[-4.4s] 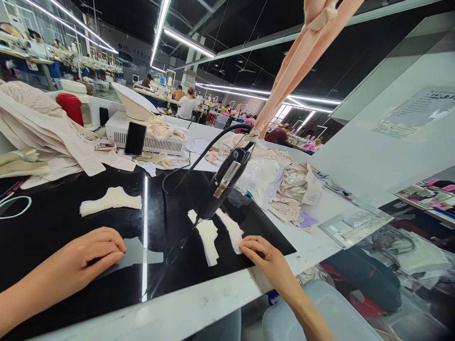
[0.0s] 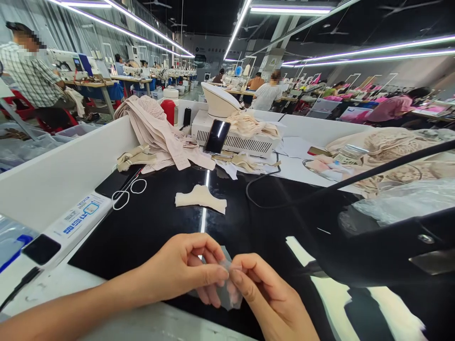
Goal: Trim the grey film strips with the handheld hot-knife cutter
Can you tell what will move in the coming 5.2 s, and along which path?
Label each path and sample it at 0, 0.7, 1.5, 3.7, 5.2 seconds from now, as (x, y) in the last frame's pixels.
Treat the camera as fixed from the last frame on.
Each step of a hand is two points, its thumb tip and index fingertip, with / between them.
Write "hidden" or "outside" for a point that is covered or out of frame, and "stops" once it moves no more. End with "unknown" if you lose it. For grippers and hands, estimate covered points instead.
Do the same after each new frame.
black handheld hot-knife cutter: (402, 260) (402, 260) (402, 260) (389, 240) (338, 217)
grey translucent film strip: (226, 280) (221, 262) (215, 264) (231, 283) (233, 284)
grey translucent film strip: (229, 284) (223, 264) (215, 266) hidden hidden
left hand: (231, 268)/(221, 262) (211, 254)/(211, 250) (209, 255)/(202, 261) (229, 308)/(222, 291) (234, 309)/(224, 287)

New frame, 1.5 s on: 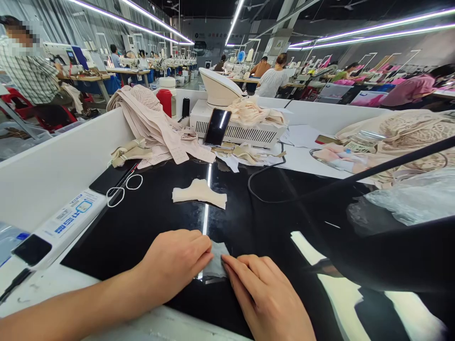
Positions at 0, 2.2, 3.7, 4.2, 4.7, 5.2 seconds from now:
black handheld hot-knife cutter: (405, 254) (418, 239) (355, 213) (344, 206) outside outside
grey translucent film strip: (215, 260) (232, 280) (234, 281) (233, 280) (227, 277) (226, 277)
left hand: (208, 252)/(202, 257) (229, 306)/(222, 288) (234, 307)/(224, 284) (231, 307)/(223, 285) (233, 324)/(231, 289) (229, 320)/(228, 289)
right hand: (232, 267)/(221, 255) (390, 231)/(376, 176) (278, 224)/(292, 193) (270, 222)/(286, 189) (399, 290)/(407, 245) (410, 317)/(416, 260)

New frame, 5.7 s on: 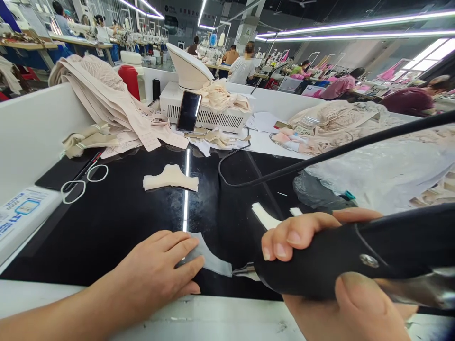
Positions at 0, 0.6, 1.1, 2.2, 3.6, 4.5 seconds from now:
black handheld hot-knife cutter: (373, 258) (358, 246) (264, 209) (245, 213) (203, 228) (261, 221)
grey translucent film strip: (199, 251) (197, 254) (186, 248) (180, 256) (167, 265) (186, 257)
left hand: (202, 284)/(201, 260) (184, 240)/(197, 236) (166, 265)/(171, 246) (165, 267)/(163, 266) (145, 282)/(160, 272) (163, 249)/(177, 239)
right hand: (338, 268)/(336, 216) (316, 251)/(321, 200) (211, 223)/(237, 180) (191, 234)/(220, 186) (163, 234)/(191, 192) unknown

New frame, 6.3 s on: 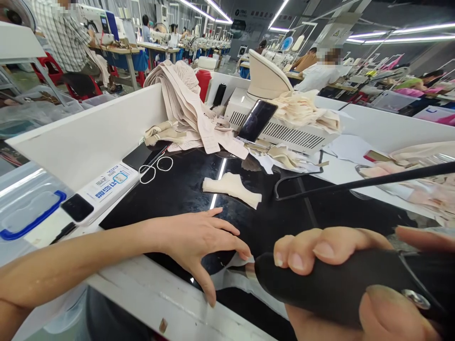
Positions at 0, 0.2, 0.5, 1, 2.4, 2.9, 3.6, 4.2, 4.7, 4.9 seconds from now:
black handheld hot-knife cutter: hidden (372, 297) (370, 295) outside (453, 311) hidden hidden hidden hidden hidden
grey translucent film strip: (238, 275) (236, 272) (235, 272) (231, 253) (228, 260) (228, 262) (231, 263) (243, 280) stops
left hand: (217, 302)/(252, 262) (218, 301)/(257, 263) (217, 300)/(253, 267) (213, 226)/(211, 234) (228, 303)/(248, 252) (227, 301)/(246, 251) (229, 298)/(247, 252) (235, 278)/(239, 283) (229, 295)/(244, 286) (230, 291)/(245, 283)

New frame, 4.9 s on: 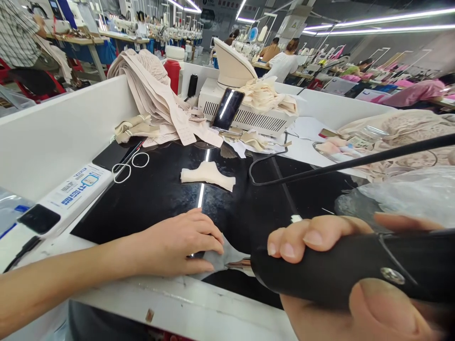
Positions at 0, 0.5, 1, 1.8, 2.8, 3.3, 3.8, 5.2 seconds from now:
black handheld hot-knife cutter: (373, 268) (372, 269) (371, 270) (375, 265) (360, 279) (361, 292) (426, 270) outside
left hand: (214, 270)/(226, 260) (215, 269)/(226, 259) (214, 268)/(225, 257) (212, 266)/(224, 255) (207, 288)/(229, 263) (206, 284)/(231, 262) (214, 296)/(230, 270) (209, 240)/(219, 232)

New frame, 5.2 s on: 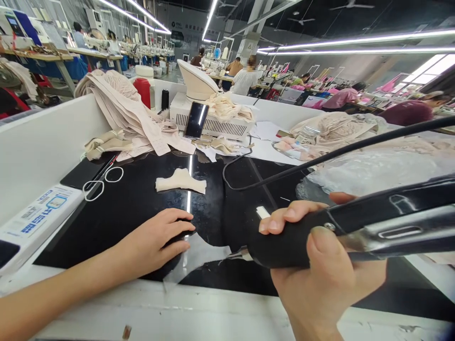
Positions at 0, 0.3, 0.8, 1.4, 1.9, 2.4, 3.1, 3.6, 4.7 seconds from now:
black handheld hot-knife cutter: (355, 229) (344, 211) (319, 216) (324, 228) (315, 226) (304, 219) (309, 210) (358, 177) (358, 177)
grey translucent film strip: (197, 254) (197, 254) (196, 248) (198, 247) (193, 242) (188, 233) (180, 233) (179, 225) (184, 182)
left hand: (187, 243)/(197, 233) (185, 244)/(189, 241) (188, 236)/(187, 241) (196, 237)/(195, 239) (195, 232)/(198, 226) (188, 224)/(194, 218) (181, 225)/(183, 217) (187, 212)/(183, 209) (177, 179)/(181, 170)
right hand: (302, 217)/(334, 195) (293, 214)/(328, 190) (313, 221)/(315, 189) (324, 237)/(329, 201) (308, 232)/(318, 198) (288, 222)/(289, 189) (275, 216)/(288, 175) (219, 236)/(218, 214) (191, 182)/(192, 184)

